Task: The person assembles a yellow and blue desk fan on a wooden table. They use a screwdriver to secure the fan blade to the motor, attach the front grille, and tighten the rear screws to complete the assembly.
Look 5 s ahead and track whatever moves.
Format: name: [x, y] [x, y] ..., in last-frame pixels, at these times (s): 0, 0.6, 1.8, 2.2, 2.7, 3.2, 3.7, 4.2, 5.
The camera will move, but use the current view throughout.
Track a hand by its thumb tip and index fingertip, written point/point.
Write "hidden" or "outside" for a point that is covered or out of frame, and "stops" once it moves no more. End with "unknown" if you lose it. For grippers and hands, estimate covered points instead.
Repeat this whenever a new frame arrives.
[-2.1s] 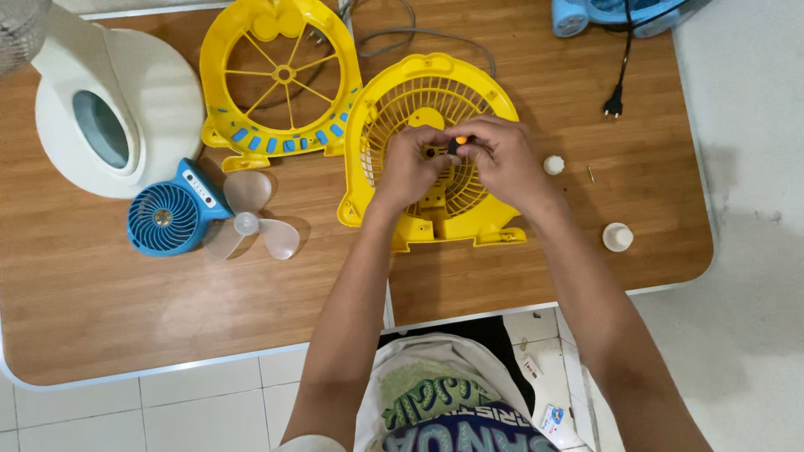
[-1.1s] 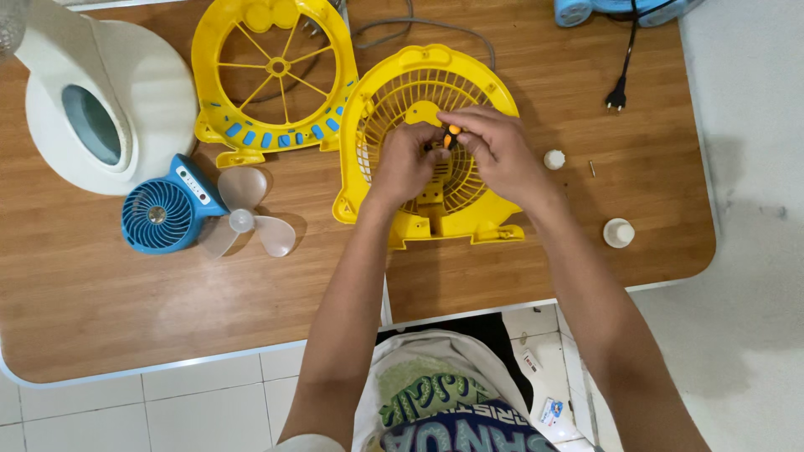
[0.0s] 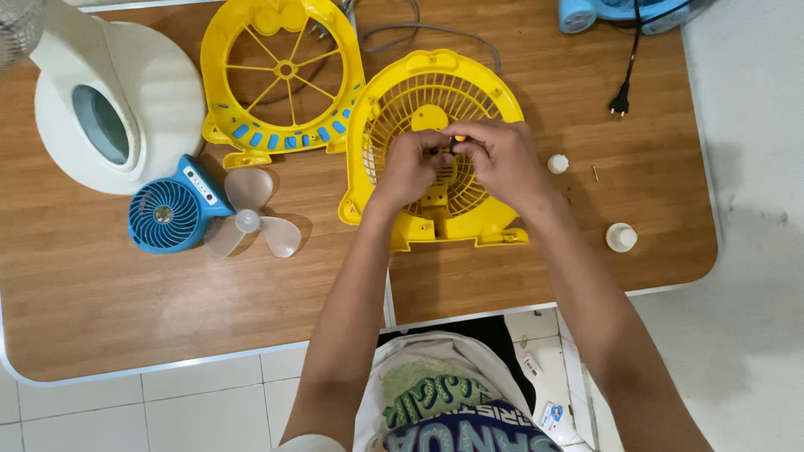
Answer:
black and orange screwdriver: [456, 143] [454, 147] [460, 148] [458, 152] [459, 150] [457, 152] [456, 149] [458, 151] [475, 144]
left hand: [450, 158]/[454, 141] [454, 163]/[459, 147] [451, 164]/[458, 146] [452, 164]/[457, 144] [448, 164]/[456, 149] [449, 164]/[450, 151] [445, 160]/[456, 142] [435, 164]/[448, 135] [420, 161]/[434, 154]
right hand: [465, 141]/[447, 126] [463, 148]/[456, 132] [459, 152]/[454, 129] [477, 152]/[451, 135] [475, 152]/[458, 129] [469, 148]/[448, 135] [471, 147]/[454, 131] [459, 149]/[459, 129] [494, 120]/[491, 109]

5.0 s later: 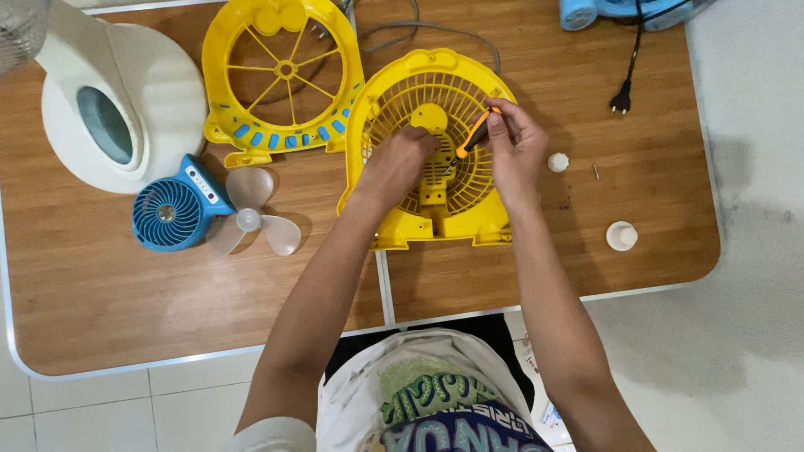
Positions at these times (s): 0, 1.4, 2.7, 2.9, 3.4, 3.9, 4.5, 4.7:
left hand: [419, 156]/[432, 149] [432, 152]/[436, 148] [435, 157]/[435, 151] [440, 156]/[428, 147] [433, 159]/[433, 144] [423, 156]/[442, 147] [423, 157]/[442, 151] [440, 162]/[437, 145]
right hand: [491, 115]/[489, 104] [486, 125]/[485, 110] [479, 127]/[479, 113] stops

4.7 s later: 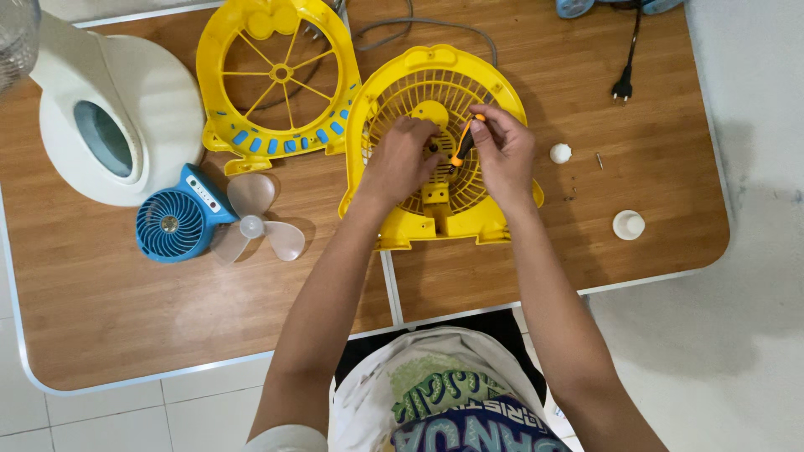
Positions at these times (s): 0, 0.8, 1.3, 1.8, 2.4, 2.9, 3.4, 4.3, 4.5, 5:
black and orange screwdriver: [465, 147] [464, 145] [524, 121] [578, 138] [545, 112] [394, 114] [376, 123] [381, 126] stops
long metal screw: [599, 161] [599, 161] [598, 153] [597, 147] [618, 123] [465, 132] hidden hidden hidden hidden
left hand: [437, 158]/[434, 140] [421, 148]/[447, 123] [527, 137]/[536, 96] [565, 151]/[575, 131] [555, 124]/[548, 98] [411, 120]/[392, 103] [398, 127]/[374, 111] [403, 133]/[382, 119] [404, 134]/[383, 114] [407, 136]/[387, 114]
right hand: [473, 122]/[472, 108] [473, 121]/[472, 106] [543, 115]/[542, 99] [596, 154]/[601, 147] [614, 130]/[628, 109] [464, 131]/[463, 119] [425, 151]/[423, 144] [434, 159]/[425, 154] [430, 153]/[421, 138] [436, 150]/[422, 135]

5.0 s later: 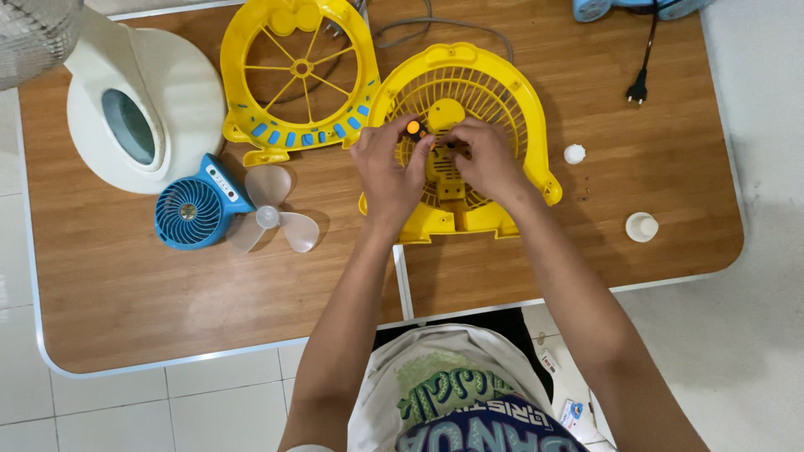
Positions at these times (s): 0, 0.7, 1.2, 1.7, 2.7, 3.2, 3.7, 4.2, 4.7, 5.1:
black and orange screwdriver: [413, 132] [429, 137] [435, 139] [447, 145] [448, 138] [443, 138] [436, 137] [440, 138] [440, 140] [444, 128]
left hand: [434, 140]/[415, 118] [440, 147]/[431, 122] [448, 149]/[441, 126] [448, 157]/[455, 130] [450, 151]/[455, 121] [447, 149]/[448, 122] [443, 148]/[443, 120] [444, 151]/[445, 124] [450, 150]/[444, 126] [448, 129]/[443, 116]
right hand: [459, 155]/[445, 140] [458, 147]/[448, 139] [450, 154]/[444, 144] [452, 155]/[441, 141] [451, 155]/[442, 139] [445, 159]/[441, 142] [442, 158]/[443, 143] [448, 159]/[441, 140] [446, 155]/[432, 137] [443, 155]/[440, 137]

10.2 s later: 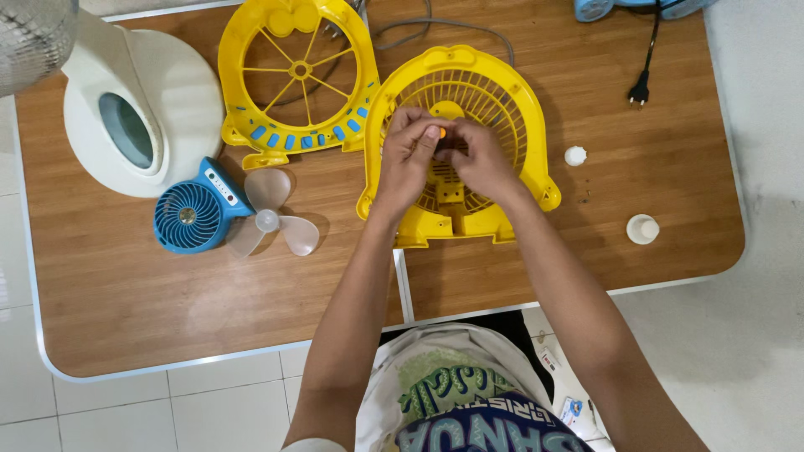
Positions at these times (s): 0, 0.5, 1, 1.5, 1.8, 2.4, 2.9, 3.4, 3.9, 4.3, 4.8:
left hand: [440, 129]/[451, 124] [446, 134]/[444, 126] [439, 130]/[451, 124] [455, 141]/[440, 127] [449, 143]/[444, 129] [451, 138]/[434, 131] [441, 139]/[437, 130] [441, 137]/[436, 129] [442, 138]/[433, 132] [436, 136]/[427, 130] [438, 138]/[435, 133]

